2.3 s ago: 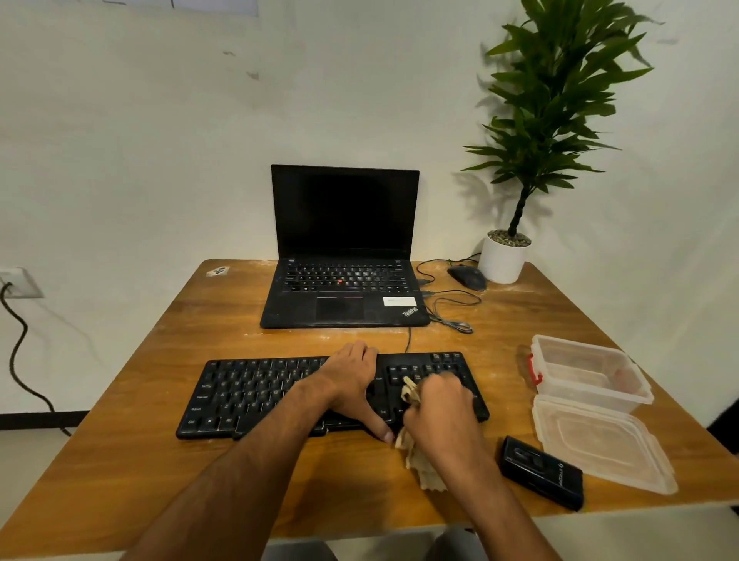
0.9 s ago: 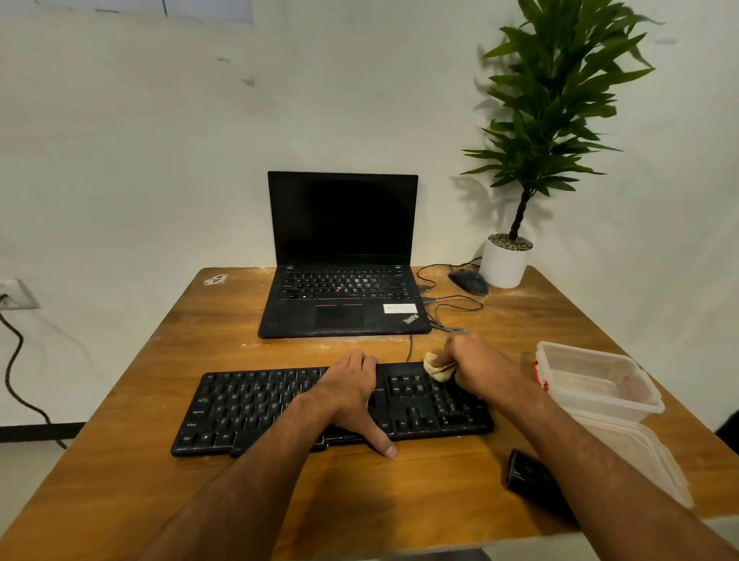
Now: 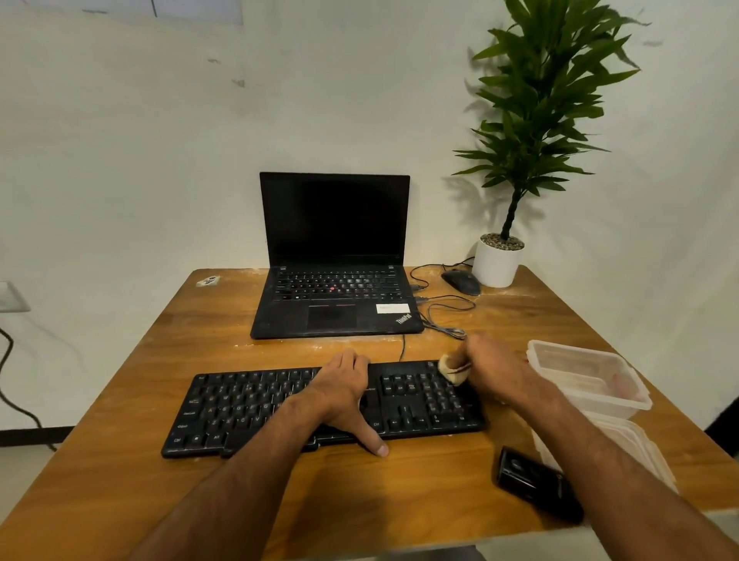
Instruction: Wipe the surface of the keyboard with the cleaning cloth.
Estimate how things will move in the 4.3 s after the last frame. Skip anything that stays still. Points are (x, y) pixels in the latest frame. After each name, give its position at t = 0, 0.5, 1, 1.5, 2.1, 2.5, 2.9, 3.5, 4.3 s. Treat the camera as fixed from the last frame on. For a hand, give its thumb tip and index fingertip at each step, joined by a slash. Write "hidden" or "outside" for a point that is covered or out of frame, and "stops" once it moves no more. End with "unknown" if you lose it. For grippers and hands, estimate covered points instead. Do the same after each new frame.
beige cleaning cloth: (454, 370) (419, 378) (436, 381) (425, 393) (430, 382) (448, 386) (450, 377) (464, 397) (477, 403)
right hand: (457, 369)/(448, 361) (428, 374)/(412, 367) (441, 379)/(438, 378) (435, 387)/(419, 377) (437, 384)/(430, 377) (451, 382)/(442, 375) (452, 383)/(451, 378) (464, 396)/(455, 383) (453, 379)/(446, 372)

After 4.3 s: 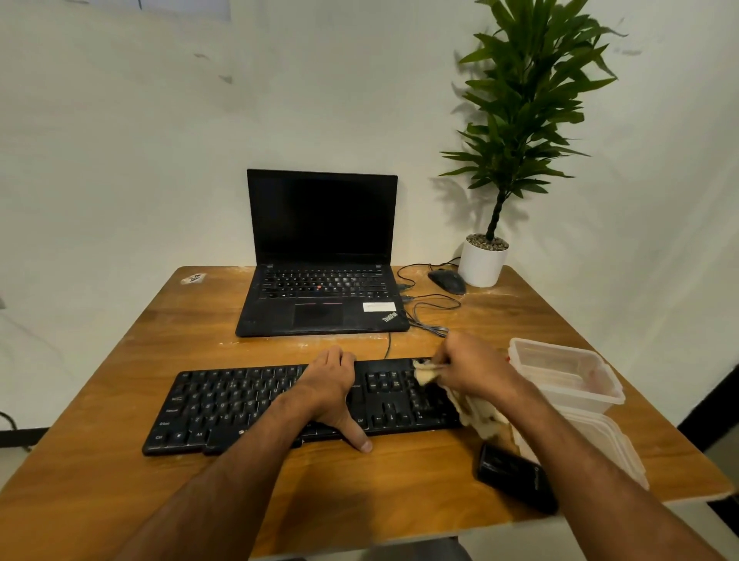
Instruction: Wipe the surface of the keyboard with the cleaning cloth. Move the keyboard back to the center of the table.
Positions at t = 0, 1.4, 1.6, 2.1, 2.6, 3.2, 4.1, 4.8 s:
black external keyboard: (304, 403) (304, 403) (304, 403) (304, 403) (304, 403) (304, 403) (312, 402) (312, 390)
beige cleaning cloth: (460, 399) (445, 413) (417, 420) (462, 399) (455, 415) (478, 411) (491, 404) (491, 404)
left hand: (367, 444)/(354, 363) (366, 444)/(355, 365) (367, 444)/(354, 364) (367, 445)/(355, 364) (367, 446)/(353, 365) (368, 445)/(353, 365) (293, 443)/(249, 350) (247, 440)/(168, 386)
right hand: (436, 376)/(430, 368) (454, 406)/(441, 406) (433, 406)/(414, 403) (454, 382)/(439, 365) (455, 395)/(443, 373) (471, 379)/(476, 368) (387, 434)/(426, 364) (389, 424)/(427, 369)

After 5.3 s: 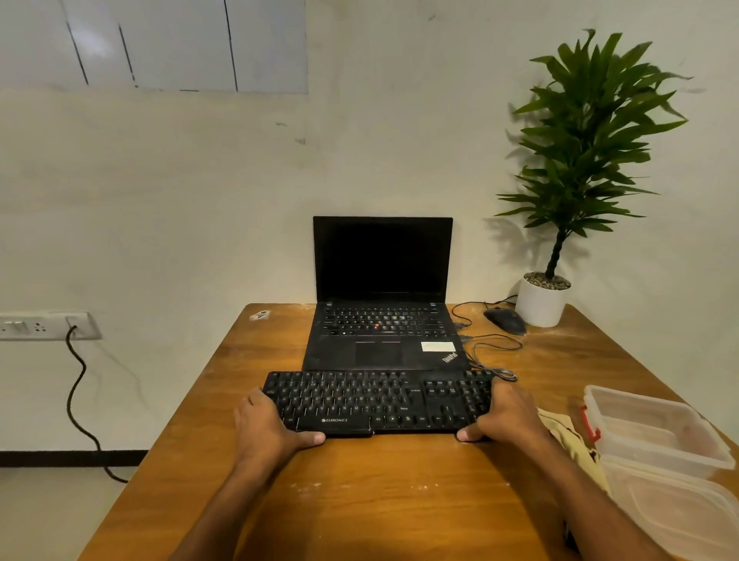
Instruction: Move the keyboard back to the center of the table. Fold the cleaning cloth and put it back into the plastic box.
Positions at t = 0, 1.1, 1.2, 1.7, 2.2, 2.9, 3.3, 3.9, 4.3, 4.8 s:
beige cleaning cloth: (572, 446) (572, 446) (572, 446) (634, 470) (649, 432) (735, 443) (733, 444) (720, 424) outside outside
left hand: (326, 435)/(265, 394) (347, 435)/(288, 386) (373, 431)/(316, 381) (525, 432)/(519, 416) (527, 400)/(530, 396) (620, 383)/(603, 388) (596, 367)/(579, 379) (593, 359)/(593, 374) (582, 366)/(573, 343) (583, 377)/(577, 351)
right hand: (449, 436)/(479, 394) (494, 423)/(510, 390) (521, 424)/(537, 398) (569, 442)/(585, 437) (602, 429)/(605, 405) (604, 406)/(622, 371) (637, 383)/(629, 383) (588, 404)/(602, 371) (639, 392)/(652, 374) (659, 375)/(671, 366)

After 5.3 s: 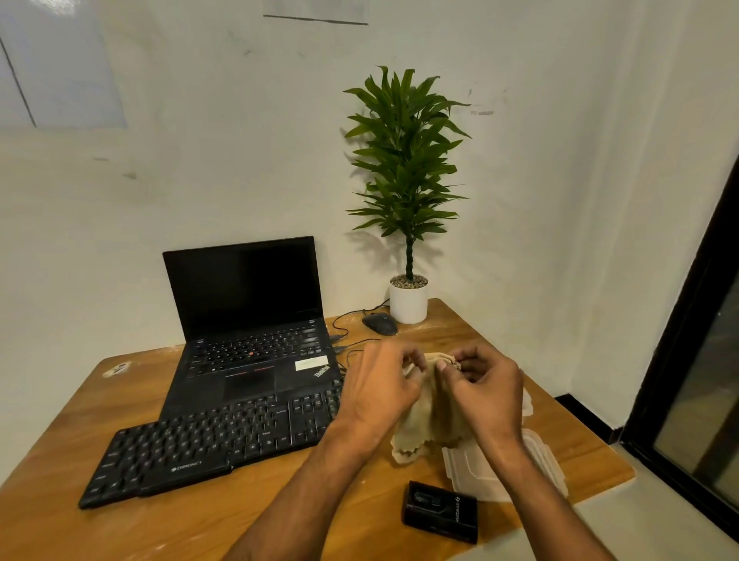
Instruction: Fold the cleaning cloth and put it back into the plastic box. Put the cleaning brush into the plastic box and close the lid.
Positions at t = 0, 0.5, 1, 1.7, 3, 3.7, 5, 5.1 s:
beige cleaning cloth: (430, 407) (413, 408) (450, 370) (494, 379) (478, 395) (472, 420) stops
black rectangular cleaning brush: (440, 511) (440, 511) (440, 511) (440, 511) (440, 511) (441, 510) (471, 393) (470, 394)
left hand: (420, 366)/(431, 362) (412, 360)/(421, 357) (447, 391)/(437, 384) (455, 374)/(453, 362) (445, 389)/(448, 389) (426, 534)/(427, 467) (460, 406)/(463, 389) (461, 406)/(463, 390)
right hand: (438, 363)/(449, 356) (414, 384)/(422, 362) (472, 355)/(482, 336) (520, 379)/(517, 368) (477, 392)/(478, 379) (447, 543)/(444, 483) (483, 396)/(480, 390) (482, 394)/(479, 387)

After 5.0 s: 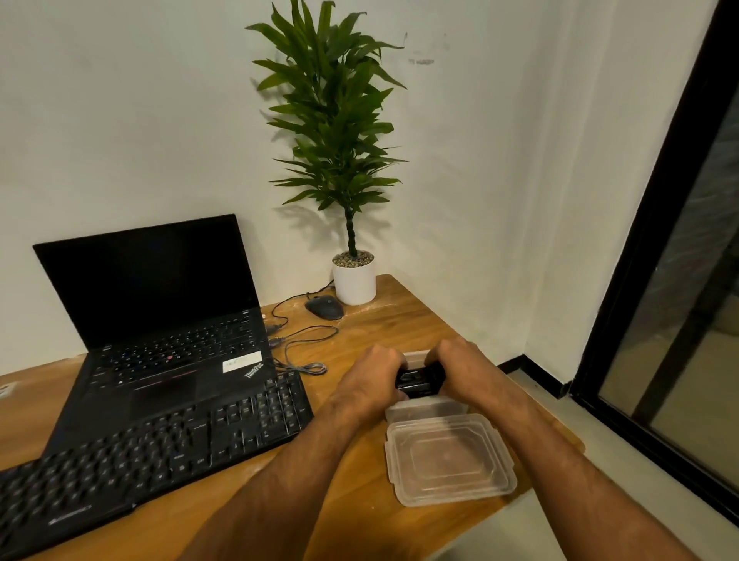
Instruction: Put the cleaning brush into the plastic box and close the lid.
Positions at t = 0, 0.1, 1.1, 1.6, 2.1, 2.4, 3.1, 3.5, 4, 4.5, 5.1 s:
clear plastic lid: (449, 459) (449, 459) (449, 461) (440, 455) (424, 371) (422, 373) (427, 374) (425, 373) (417, 374) stops
left hand: (406, 395)/(409, 376) (407, 394)/(409, 376) (384, 476)/(400, 452) (370, 462)/(382, 468) (370, 350)/(373, 357) (378, 360)/(374, 361) (402, 368)/(398, 353) (410, 368)/(400, 351) (394, 373)/(375, 378) (393, 378)/(379, 382) (384, 381)/(375, 370)
right hand: (430, 382)/(427, 375) (429, 380)/(426, 372) (495, 470)/(477, 446) (512, 455)/(496, 450) (468, 353)/(469, 345) (462, 360)/(464, 355) (458, 365)/(471, 370) (458, 361)/(464, 363) (423, 375)/(423, 373) (421, 378)/(424, 360) (428, 379)/(427, 364)

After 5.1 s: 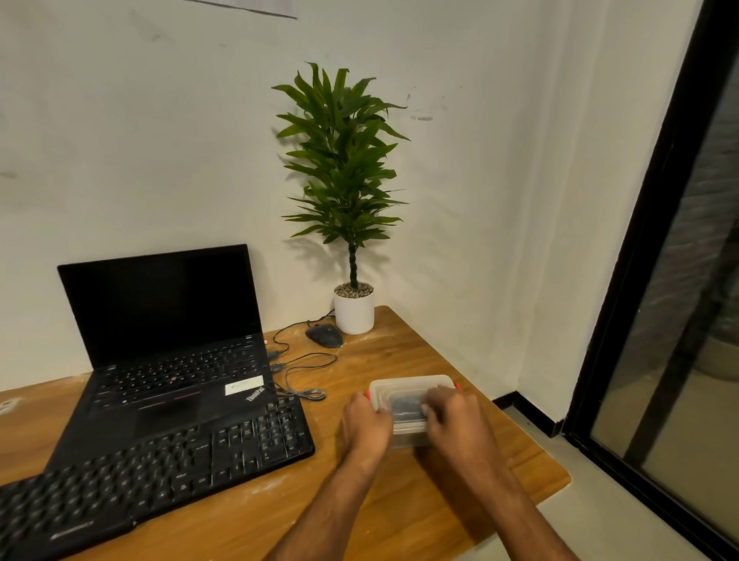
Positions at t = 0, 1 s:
black rectangular cleaning brush: (408, 407) (381, 348)
clear plastic box with red latches: (411, 415) (382, 354)
clear plastic lid: (412, 401) (383, 346)
left hand: (381, 408)/(373, 397) (379, 359)/(362, 347)
right hand: (424, 406)/(422, 392) (390, 363)/(402, 335)

